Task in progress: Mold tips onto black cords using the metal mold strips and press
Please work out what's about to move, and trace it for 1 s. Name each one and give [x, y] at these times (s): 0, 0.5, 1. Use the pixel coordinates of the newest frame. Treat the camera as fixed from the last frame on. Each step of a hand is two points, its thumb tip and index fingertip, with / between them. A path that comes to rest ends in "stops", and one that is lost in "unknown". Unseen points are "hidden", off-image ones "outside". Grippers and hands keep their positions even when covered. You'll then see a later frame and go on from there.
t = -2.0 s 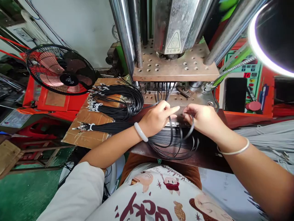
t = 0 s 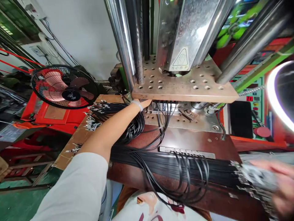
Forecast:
slotted metal mold strip: hidden [171, 110] [195, 134]
bunch of black cords: [162, 128] [179, 147] [190, 133]

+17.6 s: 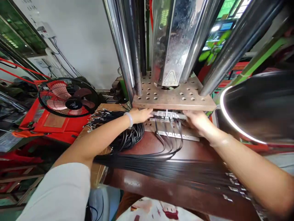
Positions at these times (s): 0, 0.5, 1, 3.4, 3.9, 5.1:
slotted metal mold strip: [168, 115] [180, 138] [153, 124] [188, 145] stops
bunch of black cords: [166, 144] [178, 168] [162, 161] hidden hidden hidden
left hand: [154, 115]/[152, 114] [183, 158]/[180, 140] [167, 132]/[174, 140] [180, 195]/[181, 184] [167, 165]/[162, 161] [183, 142]/[190, 138]

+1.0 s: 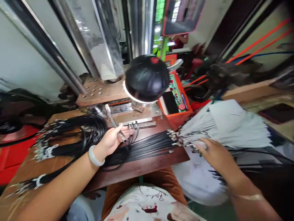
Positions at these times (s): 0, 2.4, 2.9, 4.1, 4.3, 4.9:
slotted metal mold strip: [112, 119] [144, 127] stops
bunch of black cords: hidden hidden hidden [135, 138] [135, 149] [125, 129]
left hand: [123, 122]/[130, 127] [137, 166]/[138, 158] [132, 149]/[128, 148] [134, 125]/[140, 120] [146, 133]/[152, 133] [138, 121]/[139, 121]
right hand: [194, 139]/[193, 139] [166, 150]/[169, 130] [172, 141]/[180, 126] [161, 127]/[153, 124] [144, 131]/[138, 128] [136, 130]/[138, 132]

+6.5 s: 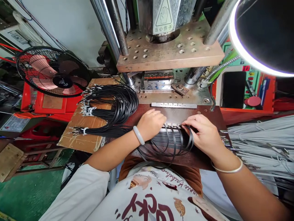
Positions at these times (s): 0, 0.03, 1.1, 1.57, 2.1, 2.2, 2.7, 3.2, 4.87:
slotted metal mold strip: [172, 125] [172, 125] [174, 125] [176, 125] [176, 125] [176, 125] [170, 91] [160, 82] hidden
bunch of black cords: [168, 146] [168, 146] [169, 147] [167, 148] [167, 148] [167, 148] [161, 131] [151, 114] [150, 113]
left hand: [167, 121]/[166, 121] [167, 120]/[165, 120] [165, 123]/[173, 119] [153, 111]/[160, 102] [154, 111]/[159, 103] [154, 110]/[159, 102] [151, 96]/[153, 95] [148, 77]/[154, 71] unknown
right hand: [184, 126]/[181, 127] [184, 126]/[181, 127] [186, 125]/[182, 127] [222, 132]/[222, 132] [198, 125]/[190, 125] [197, 126]/[190, 127] unknown

